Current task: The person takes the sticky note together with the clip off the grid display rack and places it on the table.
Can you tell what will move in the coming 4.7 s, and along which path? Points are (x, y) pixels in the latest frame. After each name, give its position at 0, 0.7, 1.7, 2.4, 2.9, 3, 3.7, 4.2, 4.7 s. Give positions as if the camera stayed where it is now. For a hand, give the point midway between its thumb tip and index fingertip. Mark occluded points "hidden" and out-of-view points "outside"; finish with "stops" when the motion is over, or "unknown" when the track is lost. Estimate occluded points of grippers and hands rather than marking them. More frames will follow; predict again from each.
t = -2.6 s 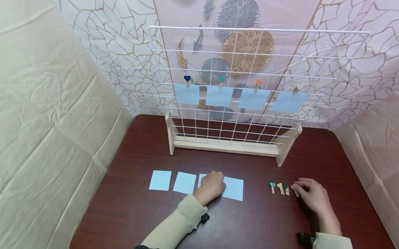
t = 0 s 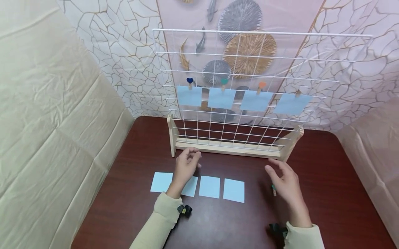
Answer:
left hand: (204, 151) (197, 142) (193, 127) (188, 116) (184, 109) (183, 108) (182, 101) (185, 99) (185, 98)
right hand: (271, 162) (244, 152) (218, 135) (210, 122) (205, 109) (205, 107) (199, 96) (197, 89) (194, 84)

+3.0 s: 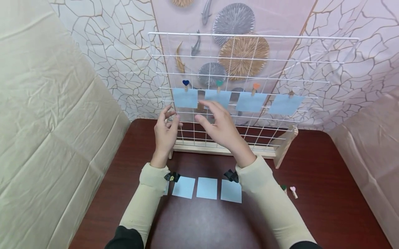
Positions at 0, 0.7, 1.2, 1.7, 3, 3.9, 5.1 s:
left hand: (179, 110) (178, 103) stops
right hand: (201, 109) (195, 98) (193, 91) (190, 86) (188, 81) stops

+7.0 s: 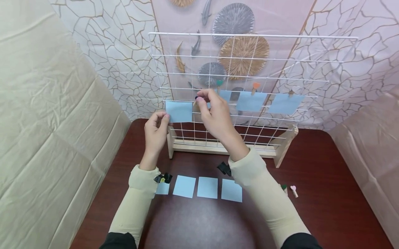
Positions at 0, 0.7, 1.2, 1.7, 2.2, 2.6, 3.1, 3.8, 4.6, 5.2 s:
light blue sticky note: (179, 112) (179, 123) (179, 130) (176, 139) (173, 145) (174, 148) (174, 152) (170, 162) (162, 180) (159, 189)
wooden clip with dark blue heart: (196, 100) (201, 111) (207, 119) (217, 126) (223, 135) (231, 142) (241, 150) (250, 160) (257, 175) (265, 186)
left hand: (173, 116) (173, 125) (173, 132) (170, 140) (167, 146) (168, 149) (168, 153) (164, 162) (157, 179) (154, 188)
right hand: (201, 97) (205, 107) (212, 114) (222, 121) (228, 130) (236, 137) (246, 145) (255, 155) (263, 170) (270, 180)

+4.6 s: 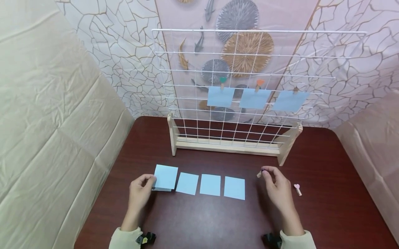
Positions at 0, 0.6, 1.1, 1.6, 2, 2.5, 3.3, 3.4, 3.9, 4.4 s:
light blue sticky note: (165, 177) (162, 186) (164, 192) (162, 196) (159, 198) (158, 202) stops
wooden clip with dark blue heart: (260, 174) (268, 185) (272, 194) (272, 203) (270, 207) (270, 208) (274, 206) stops
left hand: (160, 176) (157, 185) (160, 191) (159, 195) (157, 198) (154, 203) stops
right hand: (266, 168) (274, 178) (278, 187) (276, 196) (273, 200) (272, 200) (274, 198) (274, 198) stops

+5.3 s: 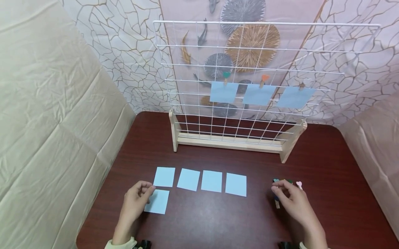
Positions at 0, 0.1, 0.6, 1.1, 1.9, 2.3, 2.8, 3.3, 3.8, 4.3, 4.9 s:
left hand: (158, 185) (159, 183) (163, 174) (174, 165) (185, 153) (188, 148) (195, 139) (201, 130) (206, 125) (208, 119) (207, 110)
right hand: (275, 184) (274, 183) (266, 176) (260, 172) (255, 161) (252, 155) (249, 145) (242, 133) (238, 125) (239, 115) (240, 97)

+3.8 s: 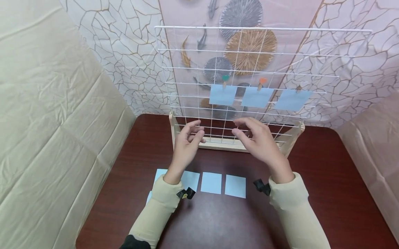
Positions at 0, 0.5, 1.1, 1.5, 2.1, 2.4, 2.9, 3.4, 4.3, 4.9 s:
left hand: (206, 126) (207, 121) (207, 112) (208, 109) (211, 102) (211, 101) (211, 98) (214, 97) stops
right hand: (237, 127) (237, 116) (238, 100) (237, 93) (232, 85) (231, 83) (229, 82) (227, 80) stops

